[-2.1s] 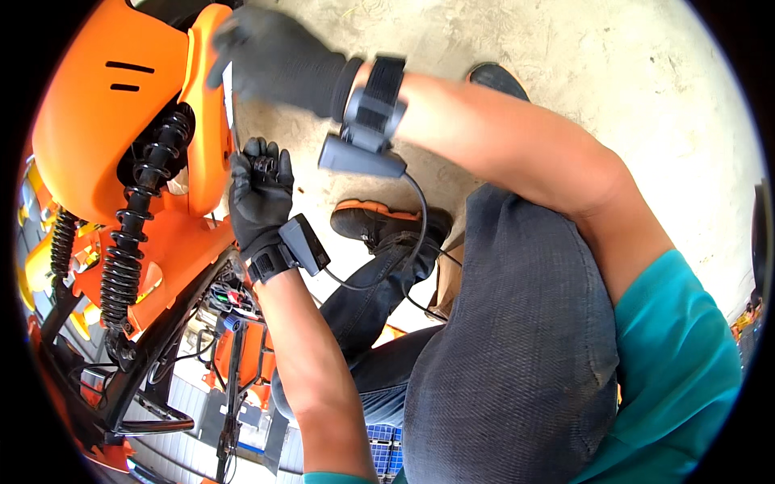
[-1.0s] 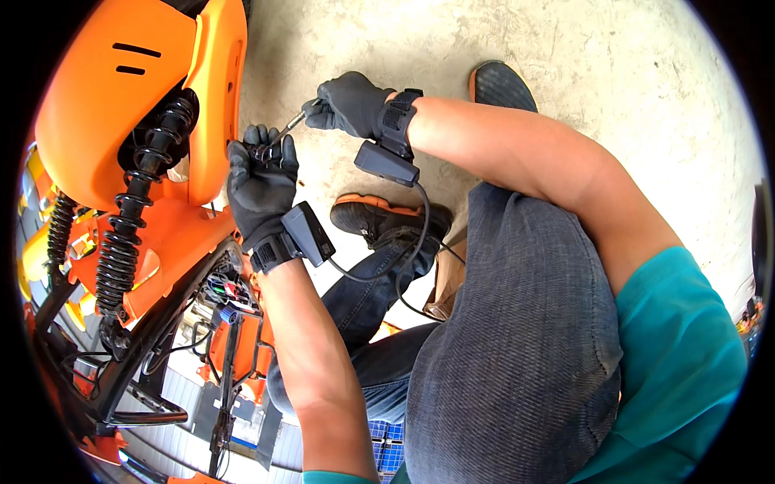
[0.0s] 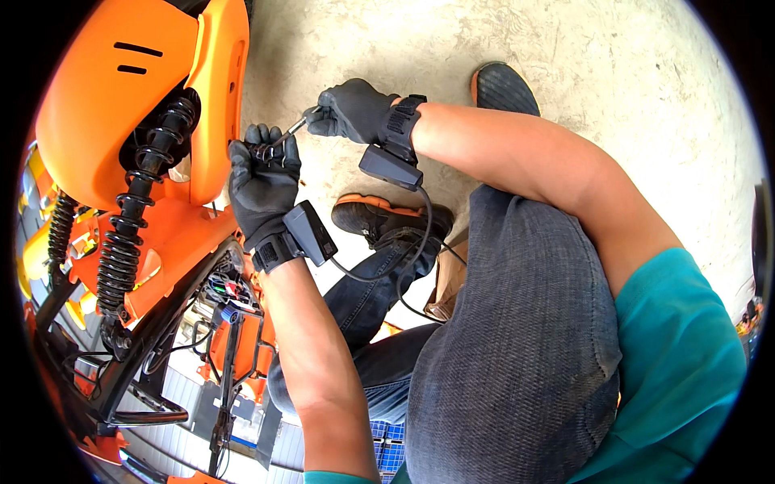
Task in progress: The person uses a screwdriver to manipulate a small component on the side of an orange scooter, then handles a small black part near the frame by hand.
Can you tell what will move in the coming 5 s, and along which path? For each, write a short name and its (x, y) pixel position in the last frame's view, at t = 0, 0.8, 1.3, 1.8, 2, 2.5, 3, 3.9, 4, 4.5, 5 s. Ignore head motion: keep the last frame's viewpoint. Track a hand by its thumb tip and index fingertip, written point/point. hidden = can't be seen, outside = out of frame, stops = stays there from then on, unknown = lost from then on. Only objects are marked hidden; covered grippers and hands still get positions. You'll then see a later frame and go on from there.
slim metal screwdriver: (298, 125) (266, 46) (304, 115) (303, 116) (303, 128) (297, 116) (290, 102) (300, 126) stops
right hand: (321, 116)/(323, 118) (262, 37)/(261, 35) (324, 78)/(318, 89) (321, 93)/(316, 103) (324, 105)/(315, 117) (221, 130)/(223, 133) (316, 50)/(310, 67) (319, 92)/(315, 104) stops

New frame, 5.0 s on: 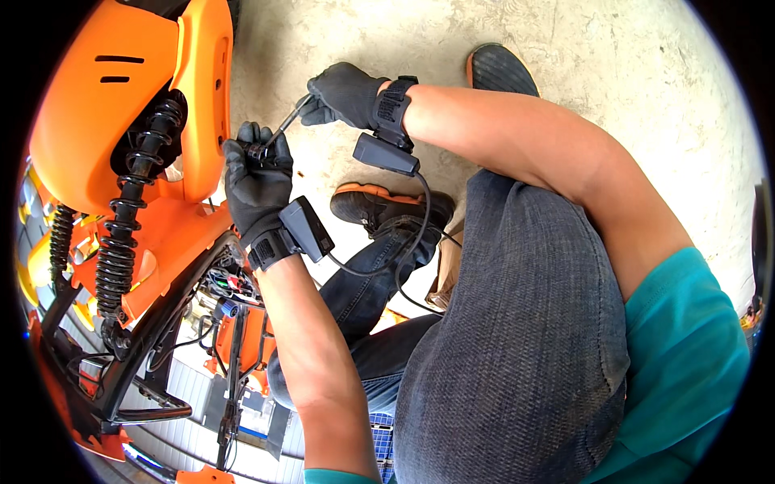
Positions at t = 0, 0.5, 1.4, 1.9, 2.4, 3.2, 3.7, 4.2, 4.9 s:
slim metal screwdriver: (289, 119) (293, 126) (296, 97) (291, 113) (294, 129) (300, 116) (304, 108) (291, 116) (245, 177)
left hand: (226, 147)/(241, 132) (225, 146)/(240, 132) (234, 143)/(233, 147) (228, 148)/(232, 139) (225, 144)/(237, 131) (229, 161)/(230, 154) (233, 141)/(236, 143) (223, 149)/(235, 128) (228, 152)/(233, 148)
right hand: (307, 82)/(303, 95) (309, 105)/(305, 119) (314, 49)/(307, 65) (309, 81)/(305, 96) (315, 107)/(312, 121) (195, 213)/(198, 197) (320, 72)/(317, 84) (309, 99)/(312, 104) (199, 190)/(189, 185)

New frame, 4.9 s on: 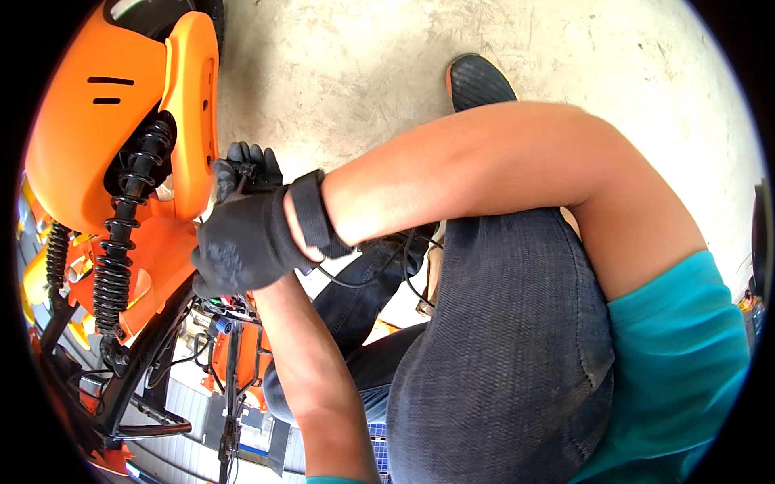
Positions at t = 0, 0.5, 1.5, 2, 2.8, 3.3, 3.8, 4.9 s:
slim metal screwdriver: (239, 189) (286, 118) (295, 153) (293, 140) (290, 120) (287, 127) (303, 162) (302, 66)
handful of small black screws: (247, 172) (249, 157) (251, 164) (256, 164) (253, 157) (252, 157) (255, 164) (265, 126)
left hand: (221, 163)/(227, 160) (219, 157)/(231, 140) (217, 159)/(228, 144) (234, 164)/(241, 148) (226, 153)/(229, 154) (218, 156)/(230, 139) (219, 164)/(236, 145) (232, 125)/(256, 107)
right hand: (194, 201)/(184, 196) (302, 87)/(297, 98) (309, 147)/(314, 167) (211, 201)/(215, 164) (312, 79)/(306, 93) (306, 106)/(305, 112) (317, 161)/(326, 174) (316, 34)/(316, 34)

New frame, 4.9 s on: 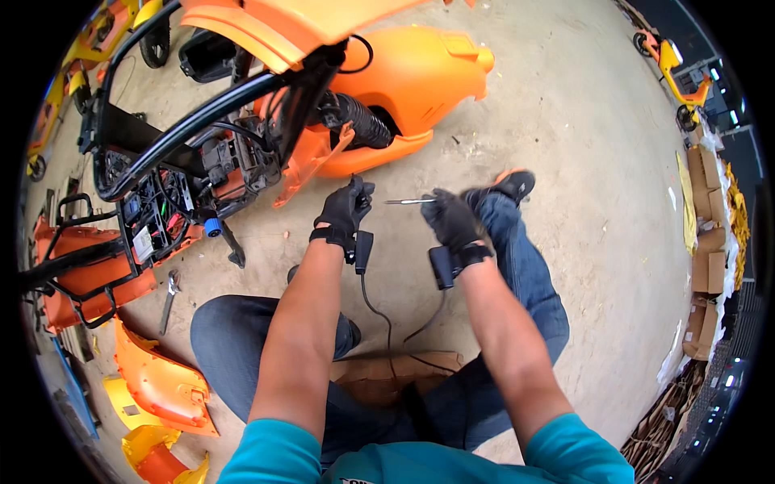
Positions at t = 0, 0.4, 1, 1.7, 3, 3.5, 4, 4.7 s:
slim metal screwdriver: (412, 201) (369, 228) (362, 227) (339, 229) (370, 223) stops
handful of small black screws: (362, 197) (351, 211) (353, 204) (342, 204) stops
left hand: (356, 176)/(369, 185) (350, 183)/(363, 192) (347, 178)/(359, 186) (336, 182)/(347, 185) (343, 183)/(348, 190) (340, 186)/(345, 187) stops
right hand: (434, 198)/(432, 198) (389, 230)/(383, 232) (369, 233)/(365, 235) (344, 234)/(338, 236) (404, 216)/(397, 213) (402, 216)/(395, 214) (399, 216)/(392, 216) (398, 219)/(391, 219)

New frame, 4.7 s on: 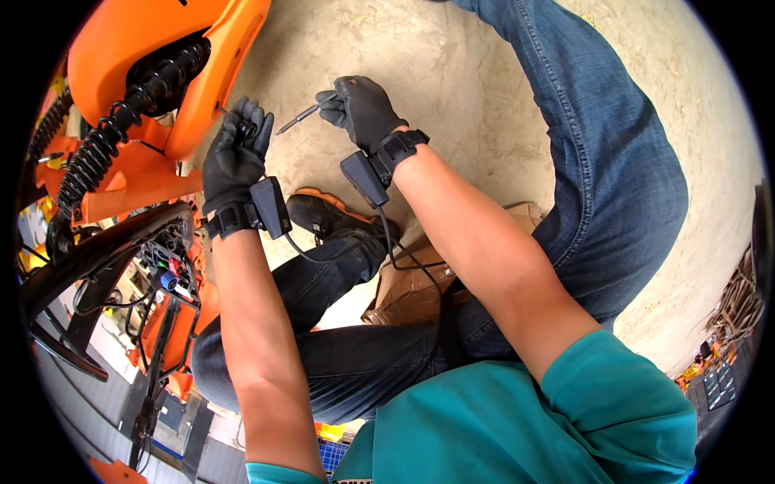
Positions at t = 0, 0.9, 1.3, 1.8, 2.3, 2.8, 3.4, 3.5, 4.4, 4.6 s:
slim metal screwdriver: (303, 116) (275, 162) (272, 170) (287, 182) (295, 173) (303, 173) (297, 173) hidden hidden hidden
right hand: (339, 80)/(334, 85) (268, 118)/(269, 135) (249, 116)/(251, 147) (245, 128)/(257, 123) (252, 104)/(251, 144) (250, 116)/(256, 152) (253, 118)/(253, 148) (248, 124)/(253, 140) (249, 126)/(254, 136) (246, 131)/(254, 143)

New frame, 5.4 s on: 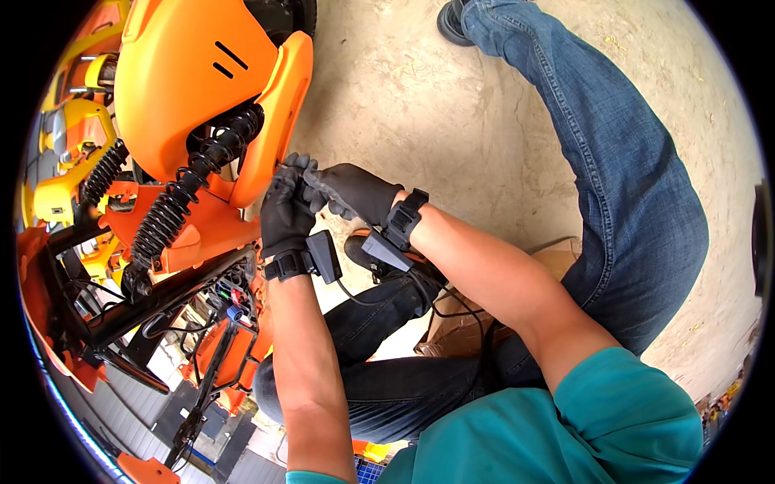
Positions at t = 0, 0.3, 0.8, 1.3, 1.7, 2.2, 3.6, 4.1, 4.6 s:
left hand: (288, 170)/(299, 158) (292, 175)/(297, 167) (292, 170)/(297, 163) (289, 169)/(296, 160) (287, 170)/(296, 160) (276, 167)/(291, 159) (303, 139)/(309, 123) (310, 140)/(310, 126) (315, 116)/(333, 124)
right hand: (309, 173)/(317, 201) (306, 187)/(313, 201) (310, 181)/(318, 193) (310, 176)/(316, 184) (311, 172)/(316, 174) (321, 173)/(321, 171) (323, 123)/(321, 132) (328, 119)/(319, 139) (333, 117)/(326, 132)

